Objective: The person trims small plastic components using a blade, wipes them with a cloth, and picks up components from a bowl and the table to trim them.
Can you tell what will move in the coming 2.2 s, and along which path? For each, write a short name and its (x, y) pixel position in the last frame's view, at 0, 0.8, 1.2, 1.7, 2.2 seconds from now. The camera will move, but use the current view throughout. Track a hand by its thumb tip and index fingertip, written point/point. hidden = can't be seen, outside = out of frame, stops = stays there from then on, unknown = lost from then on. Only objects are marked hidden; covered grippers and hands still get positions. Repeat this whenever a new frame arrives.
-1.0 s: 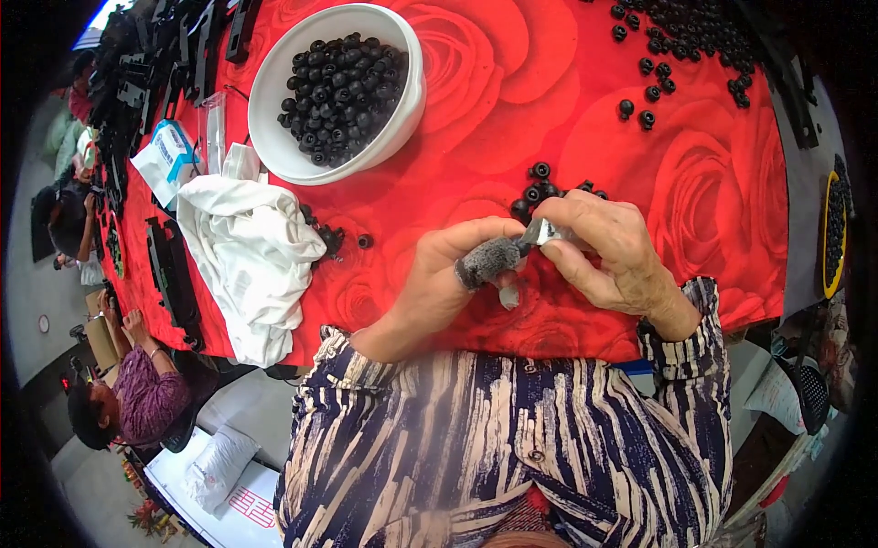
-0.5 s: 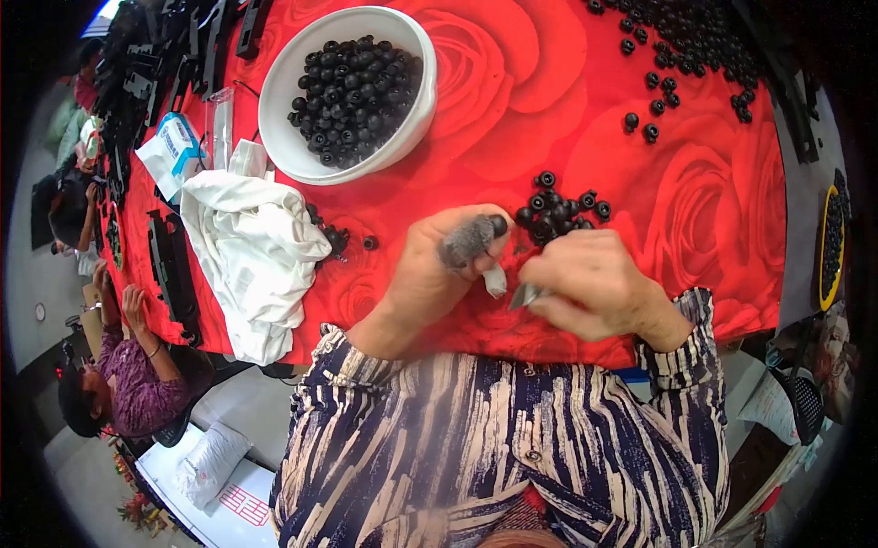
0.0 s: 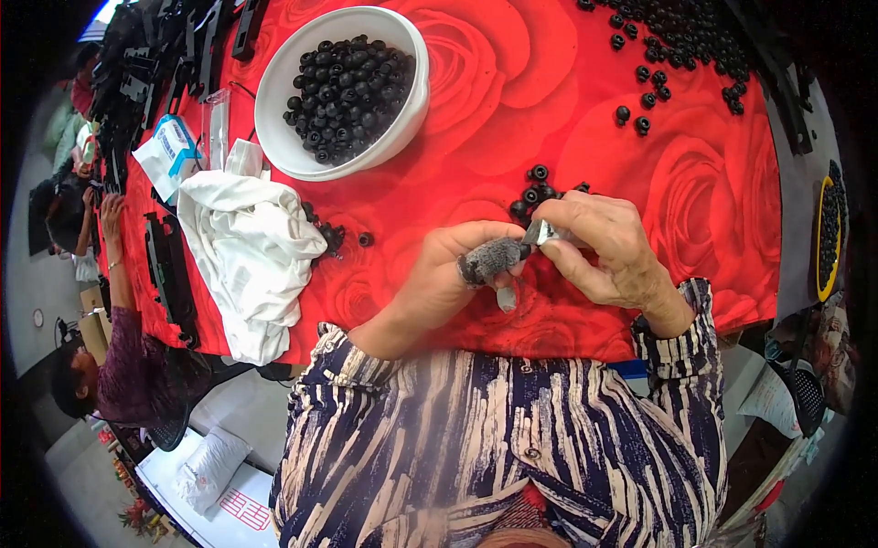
small metal trimming blade: (542, 233) (538, 248) (544, 287) (556, 308) (565, 283)
small round black plastic component: (524, 249) (518, 247) (529, 258) (529, 252) (454, 202)
left hand: (499, 253)/(524, 235) (496, 251)/(521, 234) (514, 258)/(533, 264) (509, 249)/(534, 254) (439, 215)/(451, 186)
right hand: (555, 243)/(543, 218) (549, 262)/(541, 234) (533, 284)/(528, 240) (532, 270)/(539, 248) (543, 246)/(559, 241)

